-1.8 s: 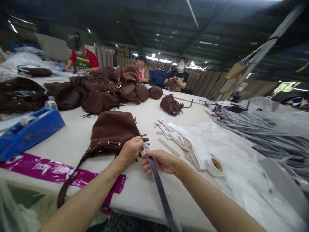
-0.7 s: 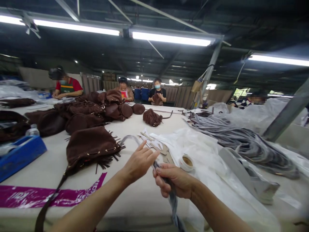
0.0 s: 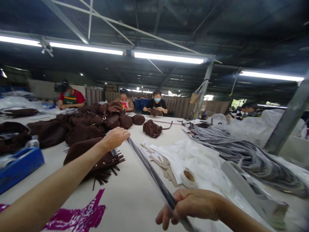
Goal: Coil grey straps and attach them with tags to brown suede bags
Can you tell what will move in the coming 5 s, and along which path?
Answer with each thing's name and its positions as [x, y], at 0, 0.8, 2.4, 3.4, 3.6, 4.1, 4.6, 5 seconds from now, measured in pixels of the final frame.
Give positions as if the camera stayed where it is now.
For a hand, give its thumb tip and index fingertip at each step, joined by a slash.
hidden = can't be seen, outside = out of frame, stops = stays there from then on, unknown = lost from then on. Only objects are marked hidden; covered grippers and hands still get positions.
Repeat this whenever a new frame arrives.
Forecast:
grey plastic-wrapped strap: [154, 175] [147, 185] [64, 202] [57, 207] [62, 195] [73, 176] [70, 178] [59, 201]
left hand: [125, 136]/[126, 139] [91, 144]/[96, 145] unknown
right hand: [180, 219]/[163, 229] outside [157, 178]/[155, 188] [150, 186]/[150, 192] [154, 187]/[150, 193] [153, 186]/[149, 187] [155, 185]/[154, 186] [153, 188]/[153, 194]

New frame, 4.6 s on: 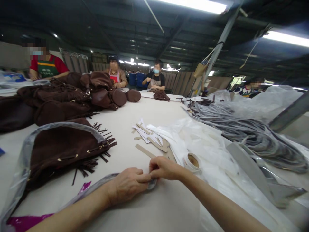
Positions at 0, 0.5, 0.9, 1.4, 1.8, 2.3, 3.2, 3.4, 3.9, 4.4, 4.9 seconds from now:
grey plastic-wrapped strap: [17, 187] [1, 223] outside outside outside [10, 227] [10, 224] [19, 221] [36, 219] [40, 215] [55, 198]
left hand: [145, 188]/[143, 191] [145, 188]/[147, 189] [142, 188]/[141, 190] [140, 190]/[142, 192] [141, 190]/[140, 194] [144, 193]/[145, 192] [147, 189]/[151, 191] [144, 188]/[148, 189] [146, 183]/[147, 186] [145, 181]/[148, 184] [149, 186]/[150, 186]
right hand: [153, 175]/[152, 176] [151, 179]/[151, 185] [148, 176]/[152, 183] [149, 182]/[148, 188] [152, 184]/[151, 191] [151, 193]/[151, 196] [154, 189]/[154, 188] [155, 188]/[154, 188] [154, 186]/[155, 185] [154, 179]/[155, 182] [156, 183]/[155, 184]

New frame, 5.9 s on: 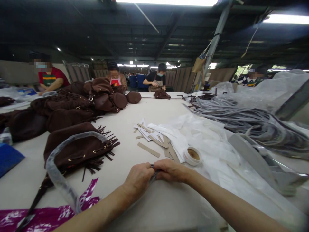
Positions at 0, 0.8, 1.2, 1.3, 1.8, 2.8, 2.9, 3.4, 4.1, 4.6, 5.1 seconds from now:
grey plastic-wrapped strap: [70, 197] [77, 189] [89, 185] [89, 184] [84, 193] [96, 186] [96, 188] [97, 175] [105, 183] [108, 174] [108, 180]
left hand: [151, 174]/[152, 178] [144, 176]/[146, 177] [148, 178]/[152, 176] [147, 181]/[152, 177] [142, 180]/[158, 171] [150, 178]/[158, 166] [152, 181]/[159, 166] [152, 177]/[158, 167] [154, 183]/[163, 173] [152, 184]/[154, 185] [152, 184]/[154, 184]

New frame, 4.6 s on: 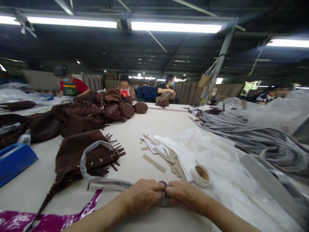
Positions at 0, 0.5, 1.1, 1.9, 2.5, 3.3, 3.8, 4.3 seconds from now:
grey plastic-wrapped strap: [113, 184] [113, 191] [119, 201] [118, 195] [156, 188] stops
left hand: [158, 201]/[159, 202] [157, 201]/[160, 202] [158, 194]/[160, 195] [156, 200]/[161, 196] [154, 199]/[159, 195] [156, 205]/[159, 203] [157, 201]/[162, 197] [155, 202]/[161, 203]
right hand: [170, 198]/[169, 200] [166, 200]/[166, 202] [166, 197]/[165, 196] [165, 201]/[163, 199] [164, 202]/[164, 200] [164, 204]/[163, 203] [164, 198]/[162, 198] [165, 187]/[152, 186]

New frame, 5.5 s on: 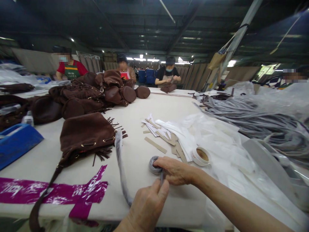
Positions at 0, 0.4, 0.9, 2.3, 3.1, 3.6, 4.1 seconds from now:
grey plastic-wrapped strap: [155, 166] [154, 169] [157, 165] [161, 169] [157, 164] [154, 160] [151, 158]
left hand: [155, 193]/[167, 180] [144, 173]/[152, 165] [159, 176]/[158, 179] [159, 174]/[162, 176] [163, 178]/[165, 178] [161, 172]/[164, 173] unknown
right hand: [167, 177]/[156, 173] [163, 177]/[159, 177] [163, 177]/[160, 179] [168, 176]/[157, 165] [167, 178]/[157, 154] [166, 174]/[154, 153] [161, 169]/[150, 151]

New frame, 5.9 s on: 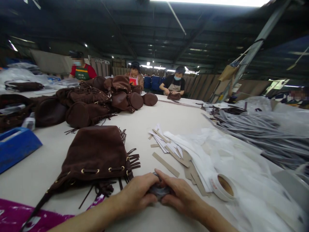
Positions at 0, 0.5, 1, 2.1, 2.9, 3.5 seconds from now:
grey plastic-wrapped strap: [159, 188] [158, 178] [155, 183] [137, 152] [141, 157] [152, 164]
brown suede fringed bag: [97, 157] [94, 158] [87, 160] [80, 157] stops
cardboard strip tag: [166, 164] [166, 164] [166, 164] [170, 163] [156, 169] [148, 157]
left hand: [155, 199]/[163, 192] [157, 193]/[161, 187] [153, 188]/[160, 189] [132, 148]/[137, 156] [140, 157]/[141, 161] [149, 171]/[152, 171]
right hand: [164, 199]/[155, 170] [167, 194]/[153, 178] [158, 189]/[147, 171] [163, 168]/[161, 167] [153, 168]/[153, 178] [148, 169]/[146, 165]

